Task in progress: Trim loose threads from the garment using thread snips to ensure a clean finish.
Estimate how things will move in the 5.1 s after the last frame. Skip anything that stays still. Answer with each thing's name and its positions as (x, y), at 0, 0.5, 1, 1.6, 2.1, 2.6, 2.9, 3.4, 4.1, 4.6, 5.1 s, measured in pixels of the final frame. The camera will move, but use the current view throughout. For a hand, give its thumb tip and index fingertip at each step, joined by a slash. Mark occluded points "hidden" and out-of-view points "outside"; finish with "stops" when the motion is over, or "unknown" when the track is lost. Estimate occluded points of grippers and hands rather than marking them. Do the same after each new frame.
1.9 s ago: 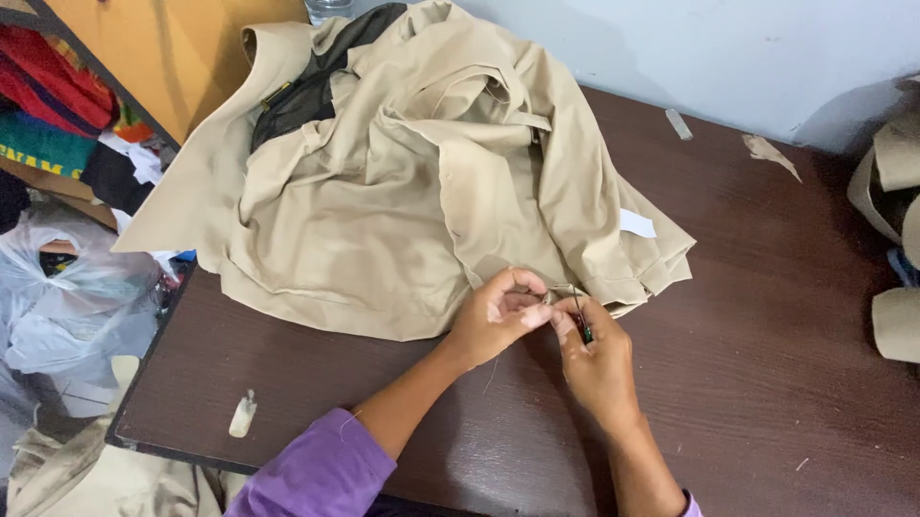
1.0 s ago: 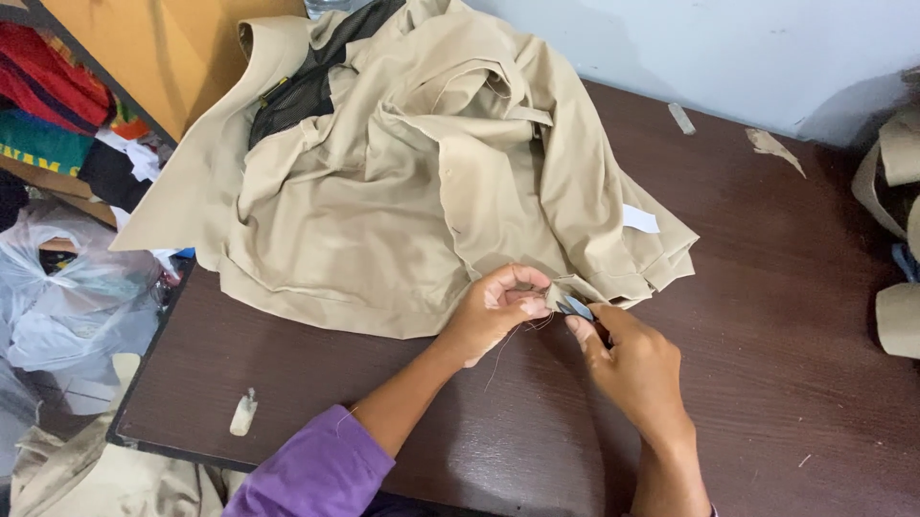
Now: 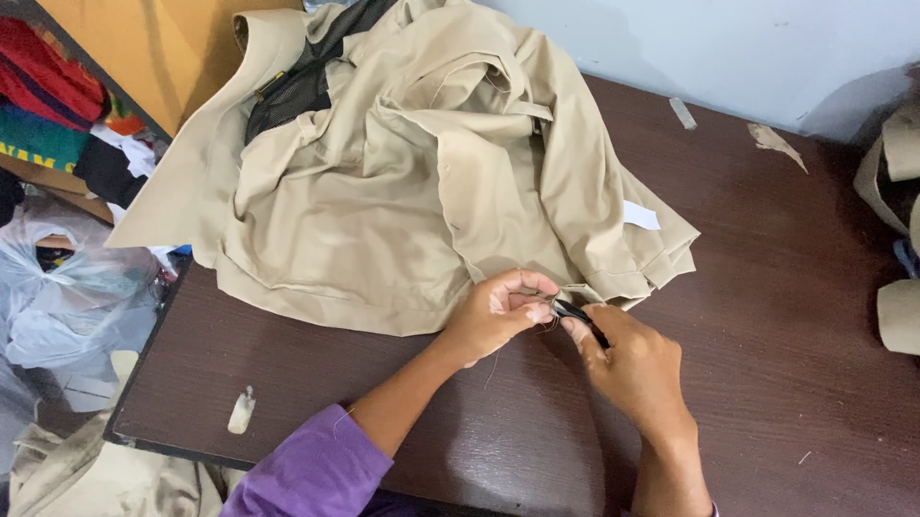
black thread snips: (578, 316) (576, 326) (591, 349) (580, 326) (590, 329) (587, 318) (574, 324) (569, 339) (563, 303) (565, 303) (577, 310)
left hand: (547, 311)/(555, 293) (550, 313)/(557, 291) (530, 287)/(535, 271) (541, 301)/(542, 272) (539, 293)/(540, 268) (554, 308)/(546, 275) (530, 285)/(529, 274) (529, 282)/(529, 279) (530, 291)/(538, 269) (533, 302)/(543, 276) (534, 302)/(543, 272)
right hand: (571, 325)/(583, 322) (573, 331)/(566, 308) (545, 346)/(578, 363) (560, 319)/(554, 313) (549, 330)/(570, 295) (562, 299)/(561, 284) (537, 317)/(550, 308) (540, 350)/(541, 303) (543, 312)/(565, 296) stops

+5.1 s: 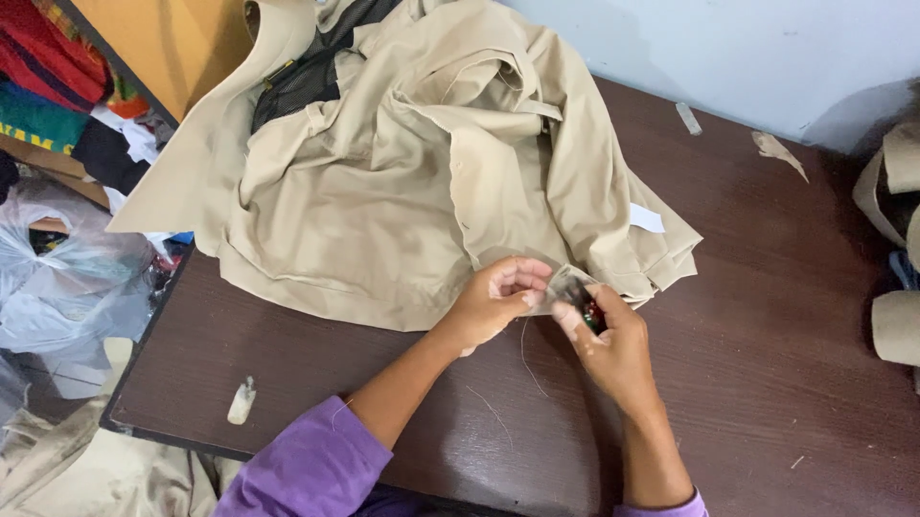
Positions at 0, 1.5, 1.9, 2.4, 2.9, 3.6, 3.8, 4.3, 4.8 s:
black thread snips: (584, 307) (567, 311) (569, 315) (572, 319) (571, 323) (559, 327) (567, 340) (565, 313) (571, 311)
left hand: (541, 298)/(550, 268) (538, 282)/(541, 276) (541, 288)/(544, 287) (546, 294)/(551, 297) (542, 288)/(549, 293) (532, 279)/(535, 289) (535, 278)/(537, 291) (528, 272)/(535, 278) (533, 276)/(538, 278)
right hand: (555, 309)/(569, 299) (558, 317)/(571, 307) (557, 325)/(573, 313) (564, 328)/(579, 322) (542, 329)/(552, 308) (568, 331)/(549, 306) (553, 339)/(545, 340) (553, 322)/(573, 315) (554, 322)/(569, 306)

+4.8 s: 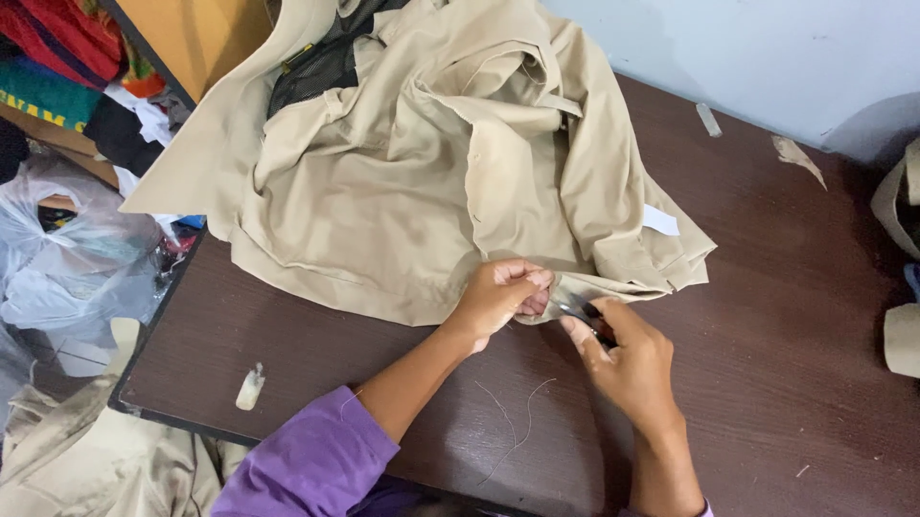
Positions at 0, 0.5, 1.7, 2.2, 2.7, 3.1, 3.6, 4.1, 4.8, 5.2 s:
beige shirt: (434, 162) (436, 155) (474, 158) (461, 159) (453, 151) (444, 149) (437, 149) stops
black thread snips: (586, 313) (670, 319) (639, 312) (614, 315) (583, 298) (560, 310) (587, 323) (609, 299) (640, 297) (674, 324)
left hand: (548, 276)/(553, 278) (559, 284)/(561, 281) (592, 333)/(585, 310) (552, 325)/(544, 321) (531, 252)/(538, 259) (535, 247)/(543, 253) (534, 256)/(536, 262) (549, 265)/(543, 269) (549, 283)/(545, 267) (527, 269)/(531, 256)
right hand: (568, 324)/(585, 309) (641, 300)/(636, 294) (620, 317)/(616, 298) (599, 330)/(601, 321) (562, 292)/(566, 260) (529, 300)/(535, 301) (551, 307)/(549, 325) (578, 290)/(568, 296) (618, 287)/(606, 296) (641, 316)/(638, 337)

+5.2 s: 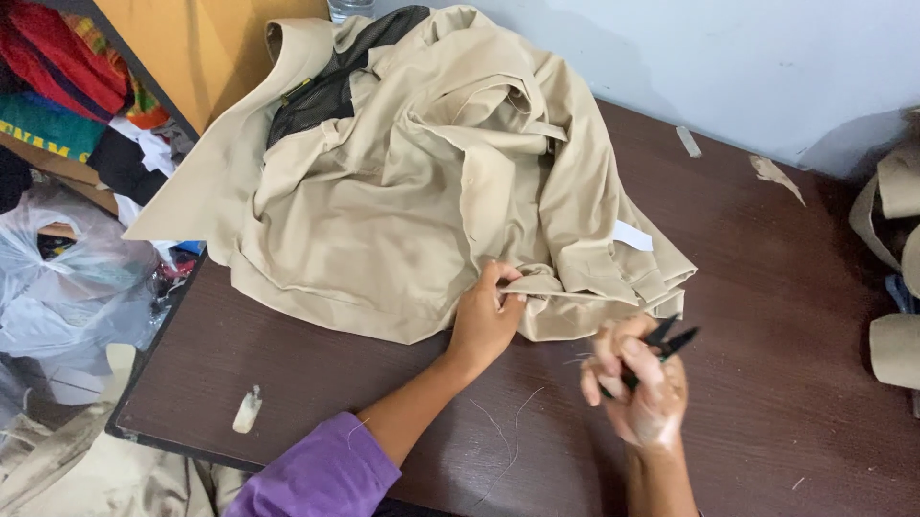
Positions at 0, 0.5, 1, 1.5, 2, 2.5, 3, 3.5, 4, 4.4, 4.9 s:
beige shirt: (424, 185) (422, 185) (422, 184) (421, 185) (429, 183) (426, 187) (431, 189) (452, 197) (458, 228) (448, 234) (475, 237)
black thread snips: (654, 349) (619, 355) (685, 309) (610, 350) (593, 326) outside (677, 341) (720, 374) (882, 352) (632, 344) (715, 277)
left hand: (516, 295)/(520, 282) (528, 291)/(532, 279) (512, 293)/(526, 266) (526, 284)/(524, 272) (516, 278)/(518, 269) (516, 272)/(517, 264) (530, 285)/(533, 255) (534, 325)/(535, 305) (518, 410)/(514, 406) (487, 294)/(492, 272) (472, 218)/(516, 205)
right hand: (623, 341)/(621, 362) (575, 350)/(569, 342) (651, 296)/(650, 296) (565, 361)/(597, 353) (583, 328)/(606, 316) (808, 490)/(803, 501) (658, 328)/(659, 316) (684, 354)/(705, 337) (829, 323)/(871, 322) (630, 351)/(646, 324) (702, 294)/(720, 252)

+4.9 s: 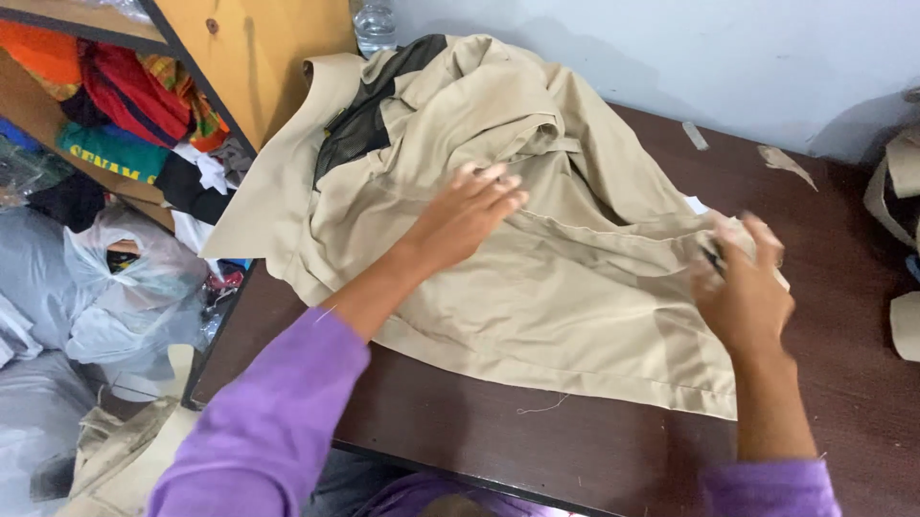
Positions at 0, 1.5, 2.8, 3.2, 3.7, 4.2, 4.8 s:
beige shirt: (482, 230) (460, 226) (474, 221) (475, 221) (470, 221) (486, 216) (493, 219)
black thread snips: (713, 258) (556, 307) (548, 303) (549, 305) (619, 302) (707, 325) (781, 433)
left hand: (478, 212)/(517, 198) (512, 292)/(514, 286) (523, 287)/(525, 281) (523, 287)/(526, 280) (524, 416)/(510, 427) (471, 180)/(471, 166) (341, 292)/(303, 246)
right hand: (702, 275)/(717, 234) (539, 312)/(539, 313) (547, 304)/(549, 299) (542, 305)/(548, 299) (611, 301)/(600, 280) (689, 317)/(682, 305) (746, 412)/(763, 410)

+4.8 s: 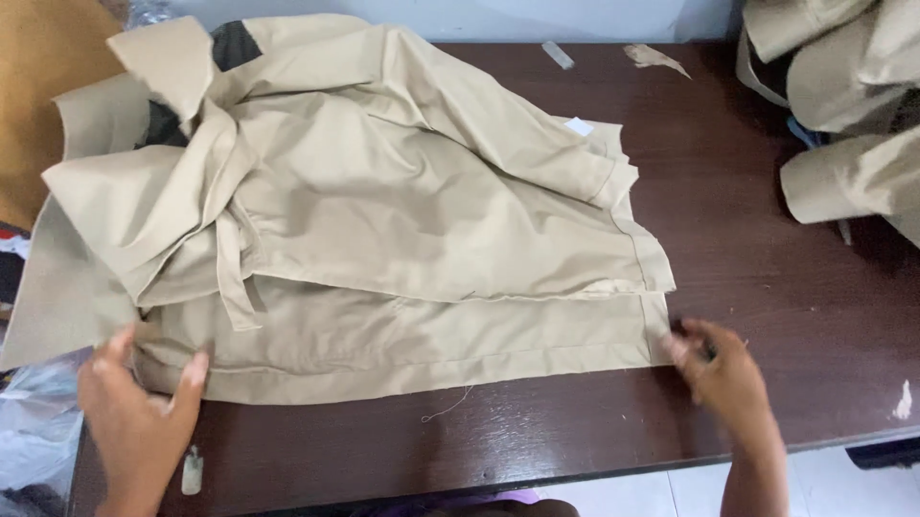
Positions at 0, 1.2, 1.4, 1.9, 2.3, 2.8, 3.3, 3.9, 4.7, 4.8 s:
beige shirt: (352, 223) (396, 126) (381, 207) (374, 221) (361, 230) (359, 232) (375, 217) (376, 212) (387, 209) (387, 209)
black thread snips: (699, 346) (778, 61) (745, 190) (699, 277) (649, 238) (587, 238) (668, 234) (635, 331) (618, 345) (581, 336)
left hand: (199, 362)/(125, 330) outside (246, 224)/(209, 174) (326, 311)/(315, 259) (381, 286)/(375, 235) (158, 233)/(96, 215) (194, 223)/(181, 196) (559, 329)/(559, 306) (556, 295)/(552, 296) (557, 295)/(551, 298)
right hand: (661, 338)/(682, 325) (805, 26)/outside (705, 183)/(702, 172) (673, 270)/(679, 283) (641, 224)/(644, 213) (583, 247)/(586, 210) (644, 238)/(638, 225) (605, 321)/(606, 319) (598, 338)/(610, 329) (574, 348)/(589, 339)

